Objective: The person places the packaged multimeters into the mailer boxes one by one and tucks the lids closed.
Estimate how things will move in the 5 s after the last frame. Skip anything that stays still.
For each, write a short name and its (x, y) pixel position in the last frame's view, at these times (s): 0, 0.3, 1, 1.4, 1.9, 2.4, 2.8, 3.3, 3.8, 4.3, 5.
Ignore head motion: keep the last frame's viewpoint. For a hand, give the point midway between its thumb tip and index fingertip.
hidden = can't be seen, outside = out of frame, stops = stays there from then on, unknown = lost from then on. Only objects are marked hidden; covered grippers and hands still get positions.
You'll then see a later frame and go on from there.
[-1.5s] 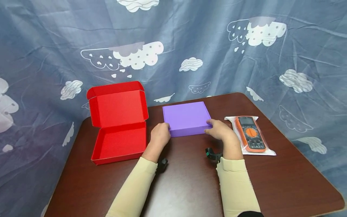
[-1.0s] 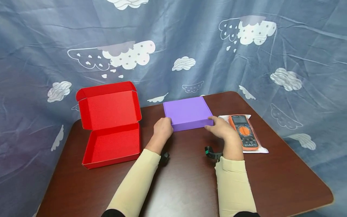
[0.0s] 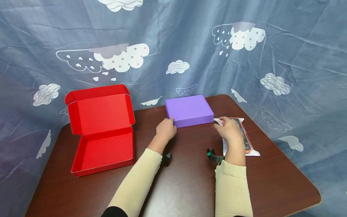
red mailer box: (105, 137) (105, 137) (105, 137) (105, 137) (105, 137) (104, 135) (105, 135) (114, 133) (128, 132) (139, 131) (148, 131)
left hand: (181, 123) (178, 130) (122, 126) (83, 131) (80, 145) (81, 146) (84, 147) (93, 146) (108, 142) (120, 141) (129, 141)
right hand: (226, 122) (220, 121) (208, 122) stops

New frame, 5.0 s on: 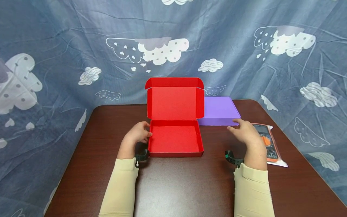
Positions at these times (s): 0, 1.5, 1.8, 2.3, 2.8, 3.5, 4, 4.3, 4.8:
orange multimeter in plastic bag: (266, 142) (262, 136) (262, 136) (263, 136) (263, 136) (263, 136) (265, 134) (261, 131) (249, 127)
right hand: (240, 125) (273, 141) (272, 141) (273, 141) (273, 141) (273, 140) (275, 138) (270, 133) (257, 126)

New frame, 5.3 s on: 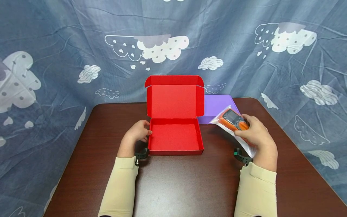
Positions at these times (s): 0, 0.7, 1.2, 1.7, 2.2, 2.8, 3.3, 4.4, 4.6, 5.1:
orange multimeter in plastic bag: (241, 125) (230, 125) (224, 127) (214, 128) (203, 131) (195, 132) (190, 132) (176, 133) stops
right hand: (247, 125) (235, 126) (229, 127) (218, 130) (208, 131) (200, 134) (195, 134) (180, 136) stops

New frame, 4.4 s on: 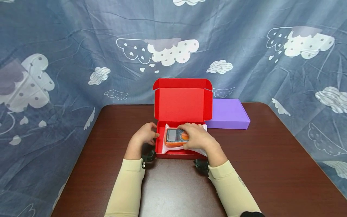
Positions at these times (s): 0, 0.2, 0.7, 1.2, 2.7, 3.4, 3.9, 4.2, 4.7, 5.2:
left hand: (165, 133) (165, 133) (165, 133) (165, 133) (165, 133) (165, 132) (160, 120) (159, 112) (166, 113) (169, 114)
right hand: (188, 139) (186, 139) (185, 139) (184, 139) (184, 140) (186, 137) (203, 114) (218, 108) (212, 110) (214, 110)

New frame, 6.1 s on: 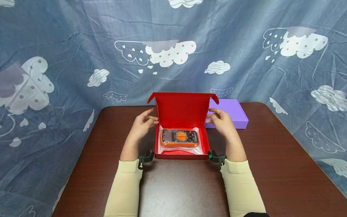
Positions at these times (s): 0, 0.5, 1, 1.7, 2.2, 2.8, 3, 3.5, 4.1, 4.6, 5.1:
red mailer box: (182, 125) (183, 126) (183, 128) (183, 137) (182, 138) (183, 139) (183, 140) (183, 140) (183, 142) stops
left hand: (160, 114) (161, 116) (163, 125) (164, 128) (164, 131) (165, 135) (165, 136) (163, 136) (164, 149) (164, 152) (163, 153)
right hand: (218, 112) (216, 116) (217, 123) (216, 130) (216, 134) (214, 137) (214, 138) (218, 137) (219, 153) stops

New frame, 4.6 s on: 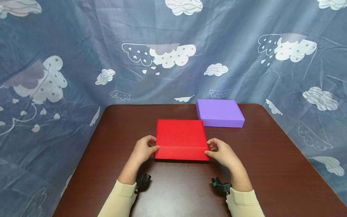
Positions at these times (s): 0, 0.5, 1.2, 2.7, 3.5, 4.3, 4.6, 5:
red mailer box: (181, 138) (182, 138) (182, 138) (181, 136) (180, 137) (171, 130) (173, 123) (176, 116)
left hand: (164, 146) (164, 147) (163, 148) (168, 147) (166, 150) (161, 140) (162, 137) (164, 129)
right hand: (214, 150) (214, 150) (215, 147) (210, 148) (208, 149) (196, 138) (196, 131) (197, 124)

